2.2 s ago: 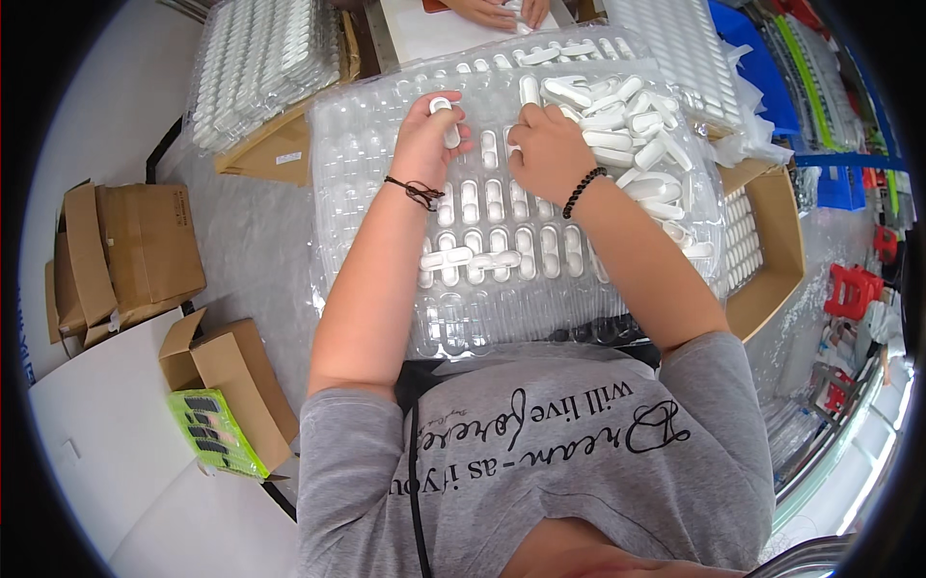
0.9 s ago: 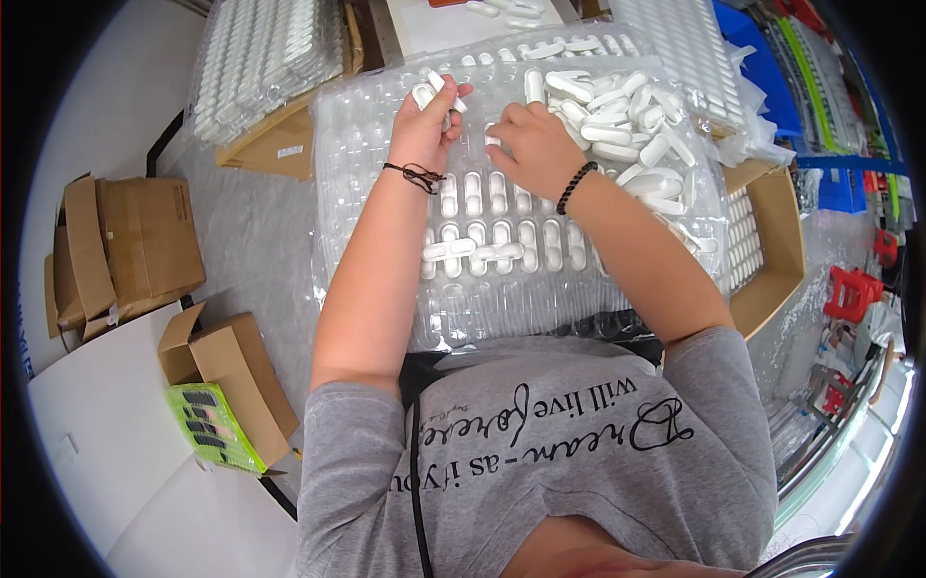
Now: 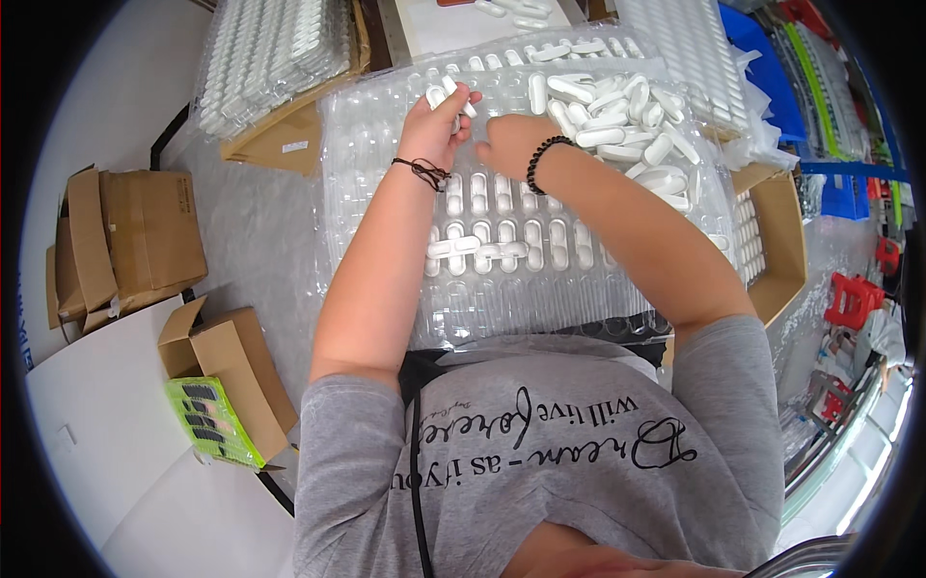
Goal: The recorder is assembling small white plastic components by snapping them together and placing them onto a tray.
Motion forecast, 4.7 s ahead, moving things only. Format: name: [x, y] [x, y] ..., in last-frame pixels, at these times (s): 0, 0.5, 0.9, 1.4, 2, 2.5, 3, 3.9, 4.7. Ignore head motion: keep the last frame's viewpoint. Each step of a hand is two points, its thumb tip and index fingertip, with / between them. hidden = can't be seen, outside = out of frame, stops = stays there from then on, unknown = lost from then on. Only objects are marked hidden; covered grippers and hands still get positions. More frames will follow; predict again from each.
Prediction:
bunch of white plastic casings: [443, 100] [445, 100] [470, 108] [470, 106] [475, 109] [470, 108] [452, 108] [408, 171] [419, 171]
white oval plastic shell: [500, 141] [501, 142] [509, 104] [504, 105] [502, 110] [498, 110] [462, 111] [422, 81] [422, 81]
white oval plastic shell: hidden hidden hidden hidden hidden hidden [574, 125] [443, 165] [442, 153]
white oval plastic shell: [453, 247] [453, 247] [453, 247] [453, 247] [453, 247] [453, 247] [453, 247] [453, 247] [453, 153]
left hand: [466, 87]/[462, 92] [467, 88]/[466, 93] [490, 97]/[493, 101] [494, 98]/[498, 96] [501, 108]/[507, 90] [495, 106]/[504, 85] [460, 85]/[461, 77] [423, 138]/[443, 146] [429, 145]/[451, 136]
right hand: [481, 155]/[503, 149] [503, 135]/[513, 131] [515, 93]/[516, 87] [516, 115]/[511, 100] [511, 118]/[504, 111] [504, 120]/[498, 111] [575, 129]/[573, 116] [479, 201]/[473, 193] [467, 158]/[457, 149]

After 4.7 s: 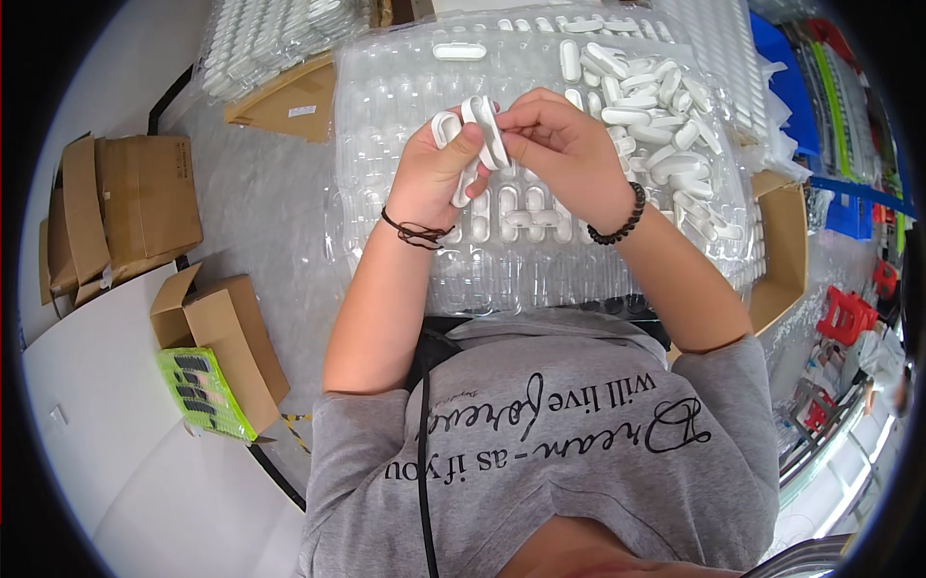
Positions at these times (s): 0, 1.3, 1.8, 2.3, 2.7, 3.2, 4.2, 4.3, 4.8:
bunch of white plastic casings: [453, 147] [420, 140] [434, 134] [457, 139] [460, 144] [465, 153] [455, 153] [463, 151] [532, 217]
white oval plastic shell: [476, 130] [509, 102] [500, 93] [492, 116] [485, 132] [494, 144] hidden hidden hidden
white oval plastic shell: [493, 131] [525, 101] [512, 84] [516, 105] [506, 124] [503, 142] hidden hidden hidden
white oval plastic shell: hidden hidden hidden hidden hidden hidden [611, 138] [606, 124] [570, 141]
left hand: [469, 121]/[488, 113] [437, 109]/[438, 103] [465, 112]/[459, 103] [485, 128]/[491, 126] [482, 121]/[497, 134] [489, 139]/[502, 148] [469, 136]/[466, 121] [494, 152]/[494, 119] [534, 228]/[533, 206]
right hand: [507, 139]/[497, 128] [528, 113]/[525, 101] [520, 93]/[517, 88] [528, 111]/[515, 108] [525, 130]/[519, 116] [515, 154]/[514, 143] [627, 144]/[610, 125] [611, 140]/[595, 111] [587, 146]/[562, 126]

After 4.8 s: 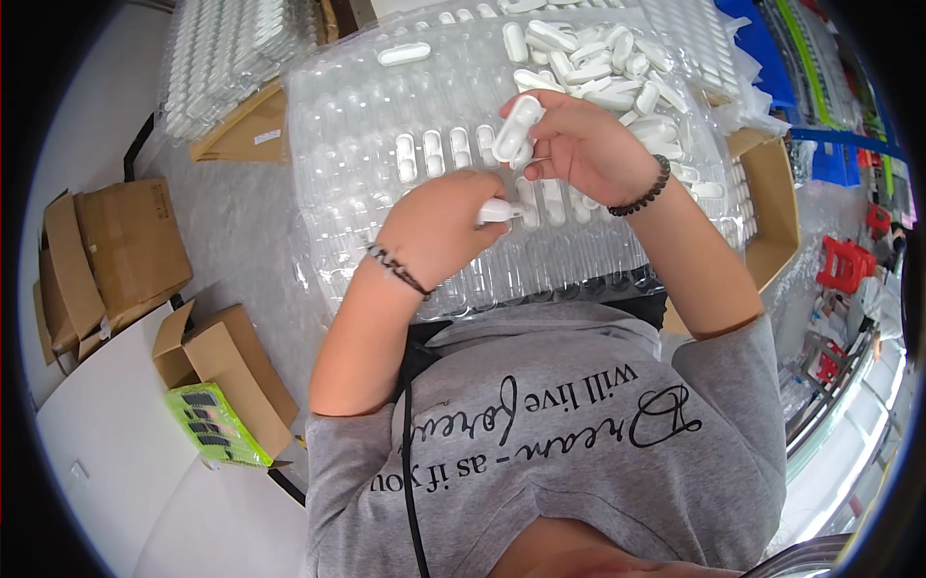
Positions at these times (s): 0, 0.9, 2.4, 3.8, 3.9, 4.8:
bunch of white plastic casings: [492, 212] [512, 119] [493, 151] stops
white oval plastic shell: [517, 129] [571, 126] [540, 117] [542, 138] [539, 139] [528, 151]
white oval plastic shell: hidden [600, 158] [591, 139] [582, 154] [577, 152] [571, 159]
left hand: [496, 224]/[492, 202] [548, 121]/[542, 105] [509, 120]/[527, 108] [526, 134]/[533, 120] stops
right hand: [534, 132]/[506, 115] [572, 117]/[554, 112] [560, 141]/[552, 122] [559, 157]/[565, 139] [556, 163]/[559, 143] [551, 164]/[553, 152]

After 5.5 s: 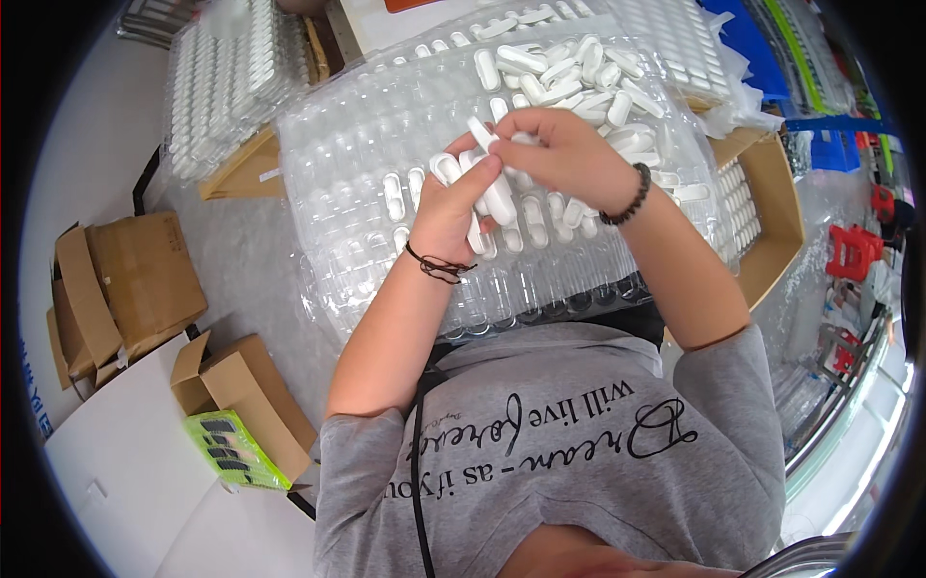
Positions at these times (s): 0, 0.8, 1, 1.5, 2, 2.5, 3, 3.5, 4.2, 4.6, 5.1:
bunch of white plastic casings: [472, 189] [475, 200] [472, 197] [470, 198] [479, 209] [471, 204] [469, 198] [473, 206] [482, 206] stops
white oval plastic shell: [486, 140] [500, 170] [499, 168] [496, 167] [509, 186] [495, 170] [488, 166] [501, 179] [493, 167] stops
white oval plastic shell: hidden [519, 143] [530, 148] [527, 144] [531, 163] [529, 151] [507, 167] [511, 178] [501, 165] stops
left hand: [492, 158]/[492, 137] [494, 168]/[513, 155] [485, 165]/[503, 152] [481, 158]/[503, 152] [492, 178]/[514, 165] [480, 163]/[502, 154] [478, 161]/[501, 156] [488, 166]/[503, 161] [514, 184]/[518, 167] [505, 172]/[515, 162] [505, 172]/[513, 155]
right hand: [502, 154]/[503, 156] [528, 168]/[526, 133] [534, 165]/[531, 138] [546, 164]/[532, 158] [545, 179]/[525, 175] [540, 167]/[524, 154] [522, 187]/[508, 171] [520, 192]/[512, 175] [523, 190]/[509, 176] [525, 184]/[512, 168] [524, 178]/[516, 168]

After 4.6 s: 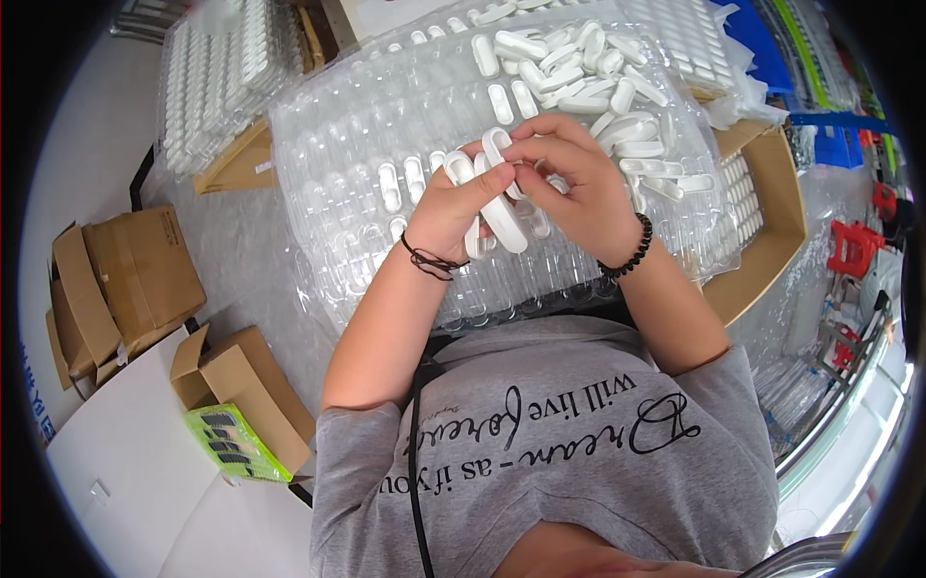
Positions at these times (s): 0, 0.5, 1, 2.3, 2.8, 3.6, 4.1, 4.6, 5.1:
bunch of white plastic casings: [480, 199] [482, 199] [472, 177] [392, 105] outside [403, 5] stops
white oval plastic shell: [505, 153] [507, 152] [514, 145] [520, 200] [515, 206] hidden hidden hidden hidden
white oval plastic shell: hidden hidden hidden [499, 191] [499, 191] [499, 191] [499, 191] [515, 198] [503, 161]
left hand: [506, 163]/[516, 153] [506, 163]/[514, 145] [515, 159]/[507, 140] [426, 87]/[417, 82] [412, 1]/outside [389, 1]/[392, 10] [430, 10]/[430, 10] [508, 211]/[517, 187] [512, 173]/[509, 160]
right hand: [526, 175]/[513, 159] [526, 170]/[518, 159] [537, 162]/[536, 152] [531, 212]/[523, 187] [540, 208]/[518, 181] outside [587, 70]/[569, 35] [586, 144]/[582, 117] [584, 141]/[573, 128]

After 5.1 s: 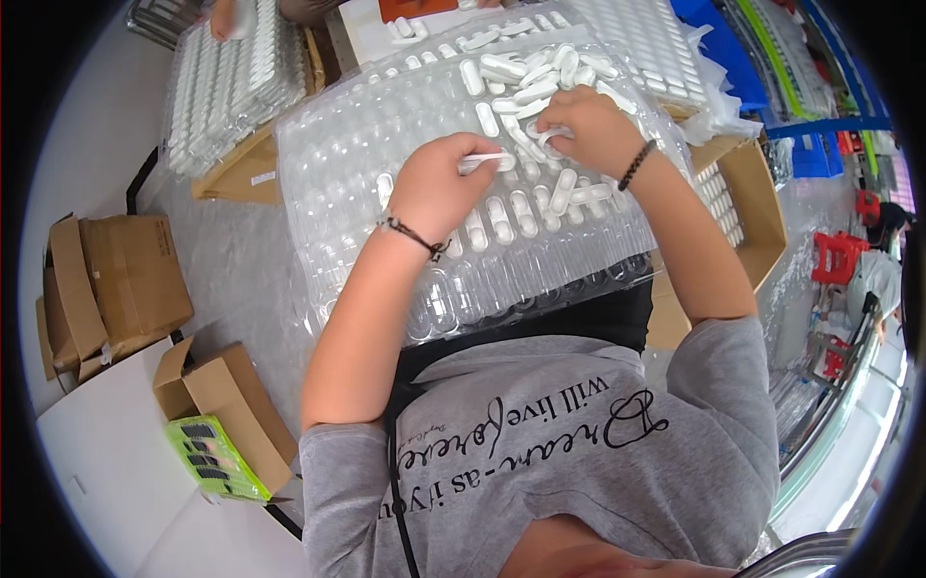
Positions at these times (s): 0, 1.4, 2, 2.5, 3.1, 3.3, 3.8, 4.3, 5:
white oval plastic shell: [485, 159] [464, 161] [466, 147] [478, 160] [479, 150] [480, 152] [482, 158] [441, 173] [438, 171]
white oval plastic shell: [553, 134] [482, 136] [484, 158] [492, 149] [487, 149] [488, 151] [489, 157] hidden hidden
white oval plastic shell: hidden hidden hidden hidden hidden hidden hidden [504, 143] [454, 134]
left hand: [493, 169]/[490, 159] [461, 145]/[476, 135] [473, 156]/[476, 131] [475, 151]/[480, 127] [472, 152]/[484, 131] [475, 153]/[485, 133] [477, 160]/[484, 137] [443, 137]/[458, 123] [445, 124]/[474, 147]
right hand: [560, 146]/[550, 135] [491, 144]/[482, 128] [489, 157]/[484, 142] [503, 161]/[493, 141] [498, 163]/[491, 148] [499, 166]/[492, 150] [498, 172]/[492, 158] [528, 137]/[514, 111] [479, 139]/[461, 125]

